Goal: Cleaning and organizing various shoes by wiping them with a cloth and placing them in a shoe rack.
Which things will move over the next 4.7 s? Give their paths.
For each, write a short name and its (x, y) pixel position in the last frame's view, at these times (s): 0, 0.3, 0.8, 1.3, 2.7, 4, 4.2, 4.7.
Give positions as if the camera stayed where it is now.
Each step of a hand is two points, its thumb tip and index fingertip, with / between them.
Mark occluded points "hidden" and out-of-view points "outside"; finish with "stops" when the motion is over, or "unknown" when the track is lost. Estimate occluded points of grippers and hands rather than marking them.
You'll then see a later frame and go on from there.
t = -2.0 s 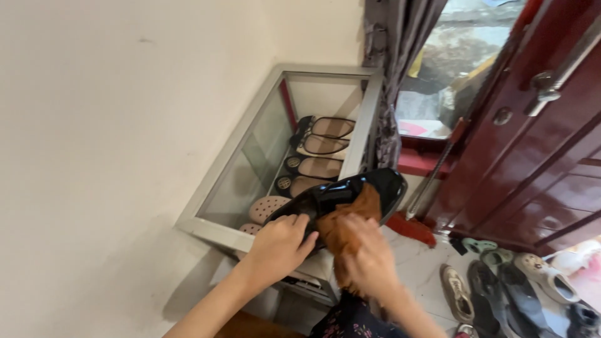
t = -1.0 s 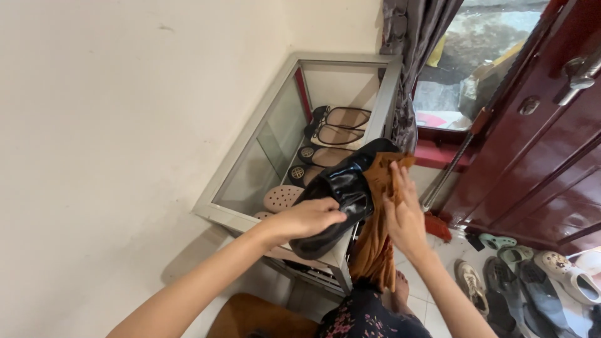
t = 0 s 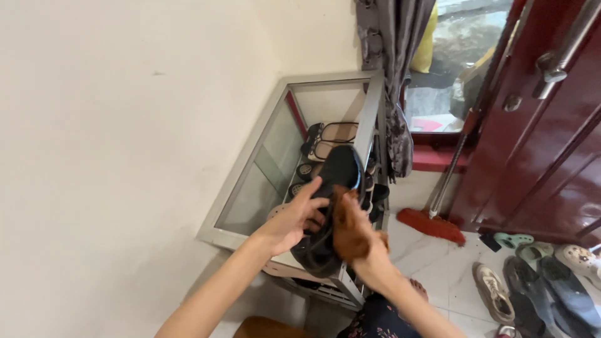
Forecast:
glossy black leather loafer: (333, 202) (347, 188) (357, 191) (350, 190) (340, 200) (332, 183) (333, 186) (343, 198)
orange-brown cloth: (349, 230) (345, 254) (422, 237) (392, 247) (438, 304) (377, 239) (378, 240) (371, 283)
left hand: (317, 187)/(332, 209) (309, 194)/(338, 205) (358, 235)/(347, 200) (358, 235)/(344, 203) (351, 230)/(346, 205) (360, 233)/(343, 202) (364, 235)/(341, 208) (341, 232)/(348, 202)
right hand: (359, 250)/(351, 202) (355, 277)/(334, 255) (444, 201)/(435, 189) (395, 263)/(391, 246) (484, 297)/(482, 293) (423, 234)/(408, 220) (361, 256)/(368, 198) (374, 268)/(364, 257)

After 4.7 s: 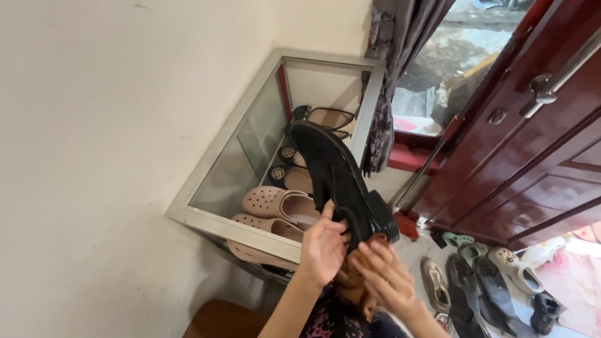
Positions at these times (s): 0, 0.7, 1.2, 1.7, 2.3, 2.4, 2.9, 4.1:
glossy black leather loafer: (342, 186) (346, 190) (413, 202) (378, 184) (383, 200) (381, 207) (345, 207) (340, 216)
orange-brown cloth: (362, 277) (369, 277) (482, 271) (407, 229) (404, 235) (397, 239) (393, 247) (352, 247)
left hand: (339, 223)/(344, 191) (350, 217)/(330, 172) (398, 253)/(383, 174) (348, 223)/(352, 198) (360, 244)/(353, 218) (329, 226)/(344, 215) (294, 207)/(310, 194) (288, 259)/(300, 247)
right hand: (365, 261)/(358, 250) (389, 273)/(380, 261) (482, 247)/(493, 244) (363, 241)/(360, 233) (339, 237)/(332, 217) (335, 230)/(325, 209) (370, 222)/(364, 202) (359, 225)/(346, 202)

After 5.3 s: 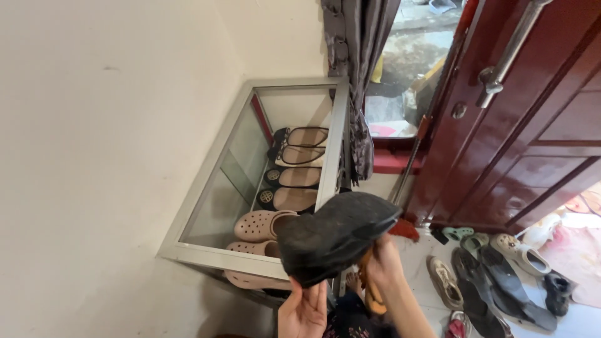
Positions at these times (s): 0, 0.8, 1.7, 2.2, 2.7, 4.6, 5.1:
glossy black leather loafer: (336, 235) (438, 280) (409, 252) (404, 246) (442, 221) (297, 254) (282, 263)
orange-brown cloth: (372, 282) (517, 323) (475, 314) (467, 296) (521, 269) hidden hidden
left hand: (292, 282)/(297, 266) outside/(394, 329) (398, 326)/(404, 325) (426, 289)/(414, 272) (469, 251)/(455, 238) (378, 258)/(369, 247) (360, 255)/(330, 247)
right hand: (377, 224)/(368, 217) (576, 323)/(570, 305) (513, 297)/(508, 280) (505, 296)/(496, 278) (562, 251)/(541, 248) unknown

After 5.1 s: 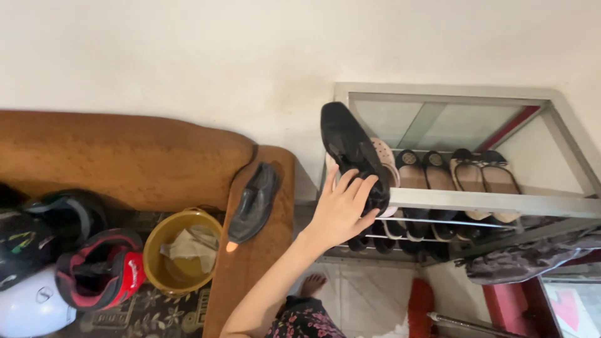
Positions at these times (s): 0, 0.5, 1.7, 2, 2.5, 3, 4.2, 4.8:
black leather loafer: (254, 204) (254, 204) (290, 242) (314, 272) (346, 300) (387, 337) outside (379, 335)
orange-brown cloth: hidden (387, 327) (401, 334) outside (425, 336) (408, 298) (451, 326) outside
left hand: (372, 211)/(372, 178) (282, 226)/(280, 206) (294, 233)/(290, 221) (319, 261)/(315, 251) (347, 299)/(345, 291) outside outside outside/(381, 332)

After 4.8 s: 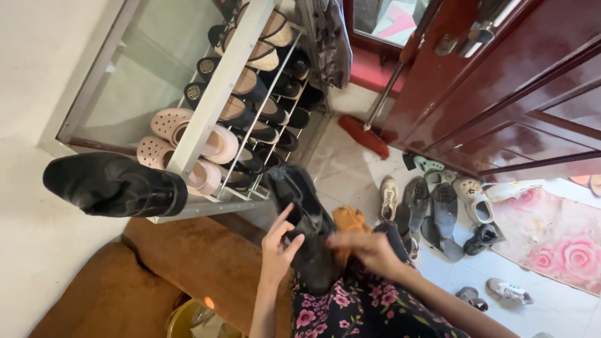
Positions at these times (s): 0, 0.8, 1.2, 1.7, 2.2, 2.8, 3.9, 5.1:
black leather loafer: (305, 228) (371, 221) (374, 220) (392, 235) (389, 239) (337, 253) (320, 267) (320, 297)
orange-brown cloth: (349, 230) (384, 169) (414, 196) (414, 227) (415, 263) hidden (322, 277) (340, 256)
left hand: (301, 237)/(292, 236) (359, 244)/(372, 232) (356, 236)/(360, 229) (390, 238)/(390, 240) (386, 280)/(395, 255) (341, 271)/(348, 265) (292, 241)/(307, 262) (316, 288)/(309, 295)
right hand: (348, 255)/(330, 252) (397, 191)/(401, 177) (395, 217)/(402, 194) (401, 246)/(410, 224) (403, 271)/(449, 264) (359, 279)/(379, 261) (317, 270)/(316, 262) (330, 260)/(333, 254)

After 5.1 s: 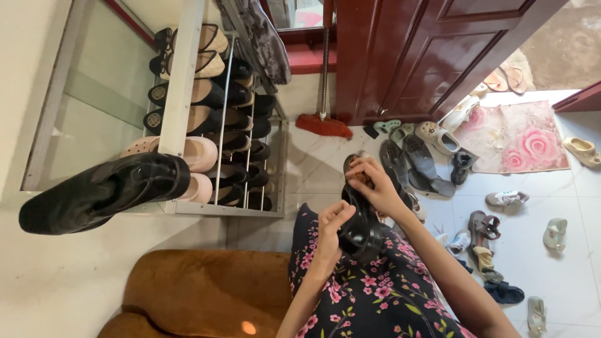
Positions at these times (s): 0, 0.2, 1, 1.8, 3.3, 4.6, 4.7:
black leather loafer: (359, 214) (356, 220) (328, 194) (347, 201) (318, 197) (322, 198) (339, 199)
orange-brown cloth: (358, 171) (362, 181) (356, 204) (369, 200) (368, 208) (378, 201) (392, 201)
left hand: (351, 208)/(348, 218) (346, 209)/(347, 220) (333, 211)/(326, 222) (339, 197)/(338, 209) (272, 184)/(303, 177) (306, 249)/(312, 236) (318, 256)/(326, 249)
right hand: (351, 181)/(351, 173) (356, 181)/(356, 174) (350, 220)/(354, 210) (362, 205)/(367, 197) (375, 204)/(385, 208) (378, 199)/(379, 190) (352, 212)/(349, 205)

